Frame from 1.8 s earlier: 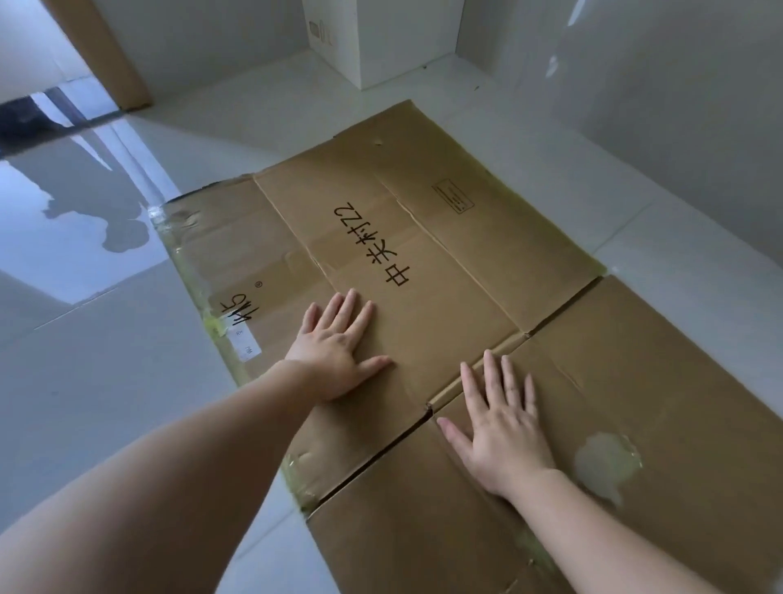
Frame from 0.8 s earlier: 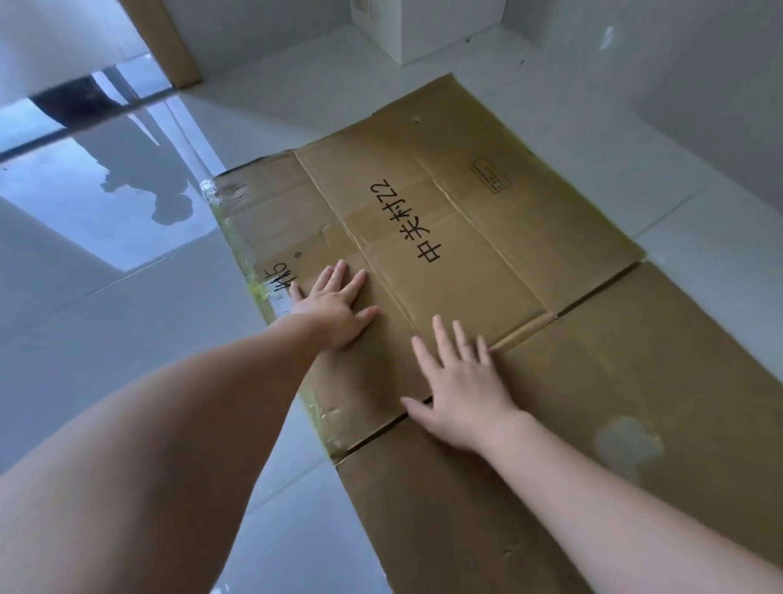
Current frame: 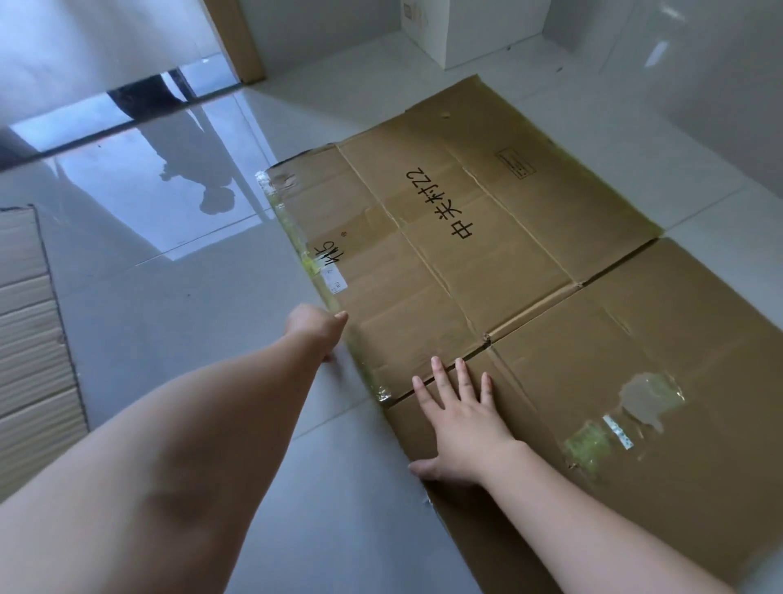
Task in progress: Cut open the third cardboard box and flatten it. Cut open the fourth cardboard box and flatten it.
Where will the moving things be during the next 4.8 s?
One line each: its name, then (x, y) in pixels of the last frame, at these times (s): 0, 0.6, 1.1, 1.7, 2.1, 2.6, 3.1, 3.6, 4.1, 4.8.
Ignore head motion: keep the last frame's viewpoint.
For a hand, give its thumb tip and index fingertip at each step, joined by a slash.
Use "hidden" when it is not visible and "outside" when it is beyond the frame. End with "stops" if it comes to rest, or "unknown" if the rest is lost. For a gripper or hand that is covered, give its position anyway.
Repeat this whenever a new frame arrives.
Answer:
brown SF cardboard box with white labels: (27, 355) (27, 355) outside outside outside outside hidden (762, 247) (745, 274) (733, 269)
left hand: (344, 312)/(330, 338) (75, 378)/(62, 376) outside outside outside outside unknown
right hand: (410, 463)/(416, 373) (269, 337)/(276, 296) (245, 379)/(246, 342) (292, 383)/(286, 352) (333, 316)/(323, 283) outside unknown

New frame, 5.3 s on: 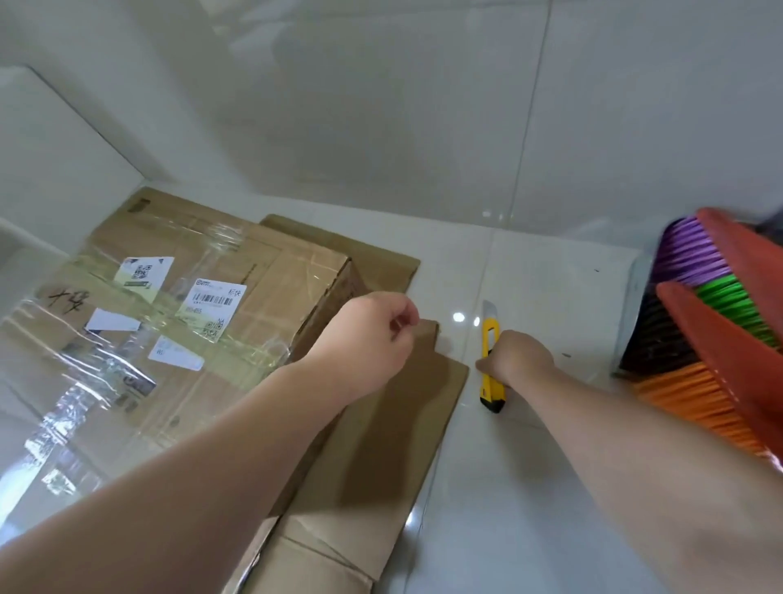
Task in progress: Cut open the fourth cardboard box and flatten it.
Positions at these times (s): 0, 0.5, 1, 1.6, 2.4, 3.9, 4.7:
brown SF cardboard box with white labels: (165, 361) (165, 361) (148, 360) (166, 339) (164, 338) (174, 334) (183, 333)
yellow utility knife: (492, 361) (435, 314) (374, 373) (375, 336) (374, 334) (353, 394) (356, 386)
left hand: (404, 322)/(419, 322) (279, 351)/(257, 355) (228, 430)/(200, 449) (273, 406)/(241, 434) (276, 403)/(248, 429) (293, 375)/(265, 401) (303, 365)/(277, 384)
right hand: (484, 364)/(500, 364) (424, 300)/(429, 322) (365, 349)/(361, 366) (367, 310)/(360, 330) (362, 306)/(358, 327) (343, 363)/(343, 389) (348, 359)/(346, 381)

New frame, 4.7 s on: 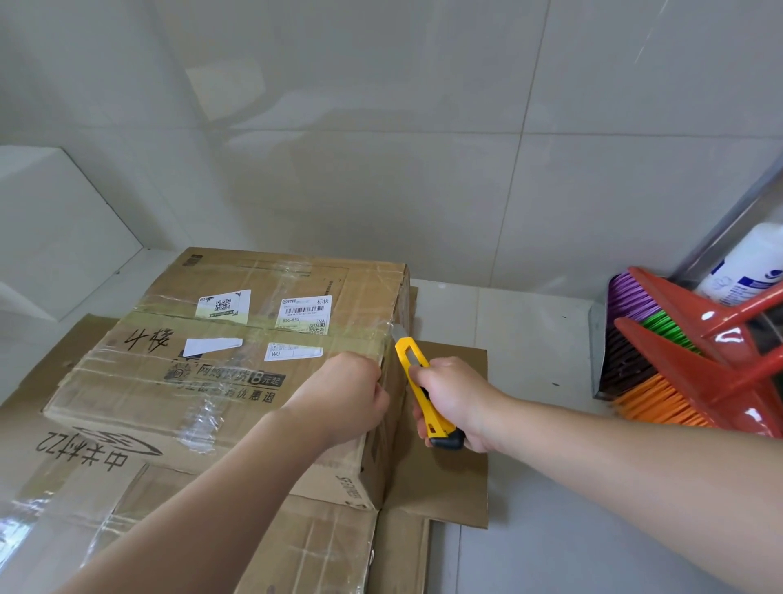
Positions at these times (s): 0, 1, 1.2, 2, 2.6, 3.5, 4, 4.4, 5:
brown SF cardboard box with white labels: (245, 367) (251, 362) (249, 361) (248, 367) (259, 366) (269, 402) (266, 429) (235, 428) (234, 424)
yellow utility knife: (425, 392) (430, 399) (433, 451) (467, 490) (421, 397) (404, 424) (321, 375) (182, 357) (164, 365)
left hand: (373, 381)/(357, 395) (376, 375)/(360, 387) (376, 375)/(363, 388) (376, 375)/(360, 391) (156, 370)/(154, 377) (113, 410)/(68, 429) (84, 420)/(65, 437) (80, 428)/(61, 453) (62, 410)/(69, 446)
right hand: (413, 372)/(415, 389) (416, 380)/(418, 398) (408, 419)/(411, 444) (433, 467)/(448, 499) (398, 376)/(399, 410) (377, 397)/(391, 435) (317, 384)/(345, 400) (178, 363)/(202, 361) (158, 371)/(183, 366)

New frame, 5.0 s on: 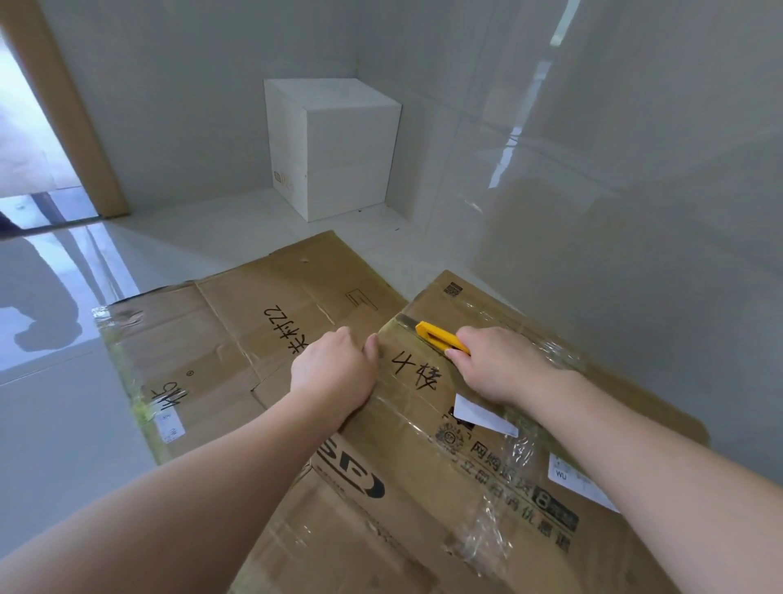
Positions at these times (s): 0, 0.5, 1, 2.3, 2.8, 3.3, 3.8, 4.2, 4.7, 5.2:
brown SF cardboard box with white labels: (489, 441) (488, 441) (485, 444) (496, 447) (502, 452) (497, 458) (496, 456) (496, 451) stops
yellow utility knife: (453, 343) (442, 338) (442, 337) (498, 377) (529, 398) (567, 423) (610, 450) (625, 461) (659, 486) (719, 525)
left hand: (372, 327)/(351, 353) (369, 327)/(349, 359) (367, 328)/(348, 359) (368, 330)/(345, 365) (412, 348)/(408, 333) (451, 378)/(456, 348) (463, 378)/(452, 359) (522, 422)/(509, 406) (541, 440)/(528, 412) (570, 462)/(558, 432)
right hand: (447, 344)/(465, 354) (441, 339)/(459, 351) (444, 339)/(459, 347) (502, 379)/(520, 387) (531, 401)/(552, 411) (573, 428)/(594, 437) (617, 455)/(645, 468) (630, 466)/(656, 476) (667, 491)/(696, 505) (726, 534)/(760, 546)

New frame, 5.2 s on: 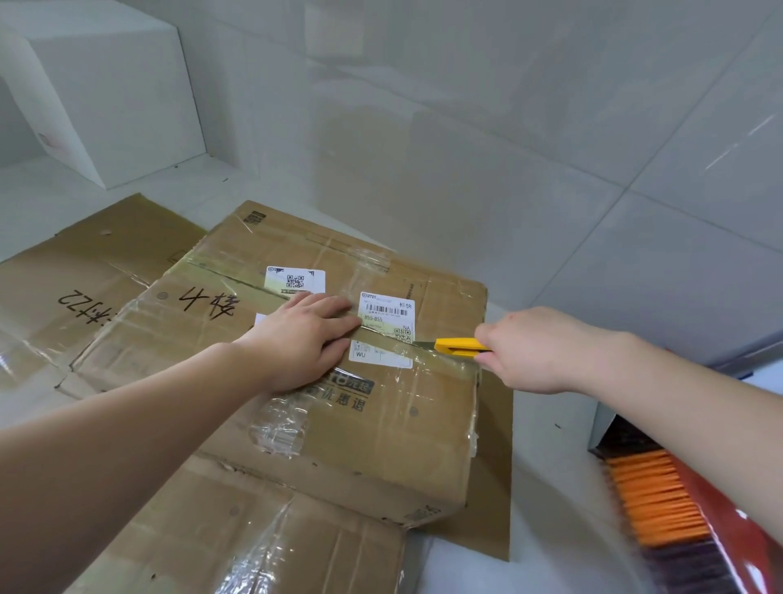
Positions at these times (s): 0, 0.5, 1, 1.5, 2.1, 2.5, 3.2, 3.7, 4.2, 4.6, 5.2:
brown SF cardboard box with white labels: (294, 349) (288, 345) (290, 342) (310, 351) (303, 328) (300, 316) (308, 321) (210, 285) (261, 293) (248, 285) (257, 282)
yellow utility knife: (469, 348) (514, 360) (551, 373) (498, 375) (423, 299) (366, 307) (297, 368) (319, 293) (400, 315) (384, 303) (423, 341)
left hand: (349, 338)/(359, 321) (362, 338)/(373, 317) (361, 339)/(368, 321) (288, 306)/(289, 283) (136, 297)/(116, 304) (131, 284)/(115, 252) (158, 216)/(134, 227) (111, 341)/(67, 294) (222, 390)/(190, 377) (208, 370)/(207, 380) (260, 411)/(253, 408)
right hand: (472, 352)/(494, 352) (518, 365)/(537, 366) (555, 377)/(576, 376) (479, 358)/(503, 383) (416, 284)/(431, 309) (359, 294)/(379, 322) (292, 333)/(287, 366) (303, 268)/(306, 299) (393, 289)/(397, 326) (379, 283)/(386, 313) (424, 316)/(408, 336)

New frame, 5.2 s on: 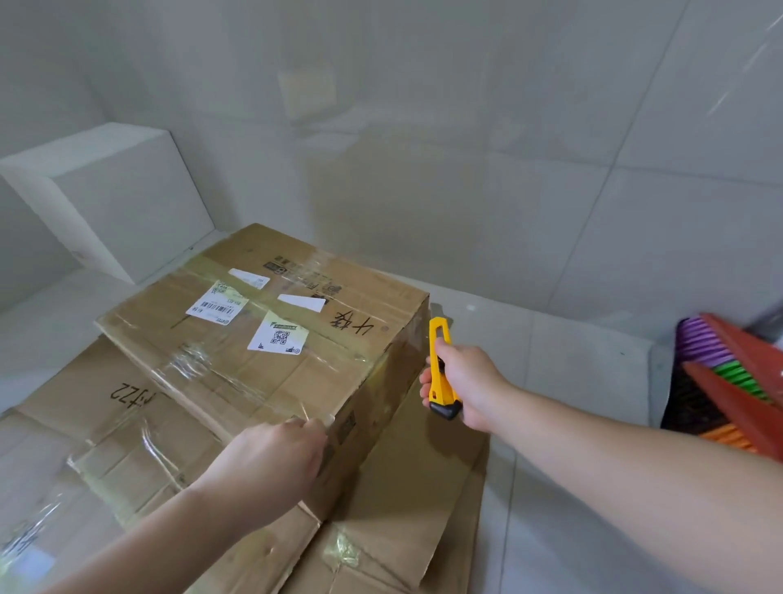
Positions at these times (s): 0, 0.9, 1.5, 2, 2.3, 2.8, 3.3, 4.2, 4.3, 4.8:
yellow utility knife: (442, 365) (425, 385) (416, 416) (397, 447) (386, 502) (463, 478) (496, 377) (458, 346) (453, 340) (488, 280)
left hand: (301, 467)/(291, 466) (333, 420)/(313, 439) (336, 419)/(314, 437) (348, 428)/(315, 439) (308, 411)/(320, 415) (358, 362)/(365, 369) (466, 324)/(515, 341) (429, 298)/(459, 306) (430, 297)/(456, 305) (449, 307)/(459, 309)
right hand: (437, 340)/(426, 363) (414, 356)/(406, 385) (400, 386)/(394, 418) (374, 417)/(376, 452) (358, 474)/(370, 512) (443, 456)/(440, 476) (482, 334)/(479, 379) (458, 342)/(458, 334) (442, 336)/(461, 312) (478, 275)/(491, 280)

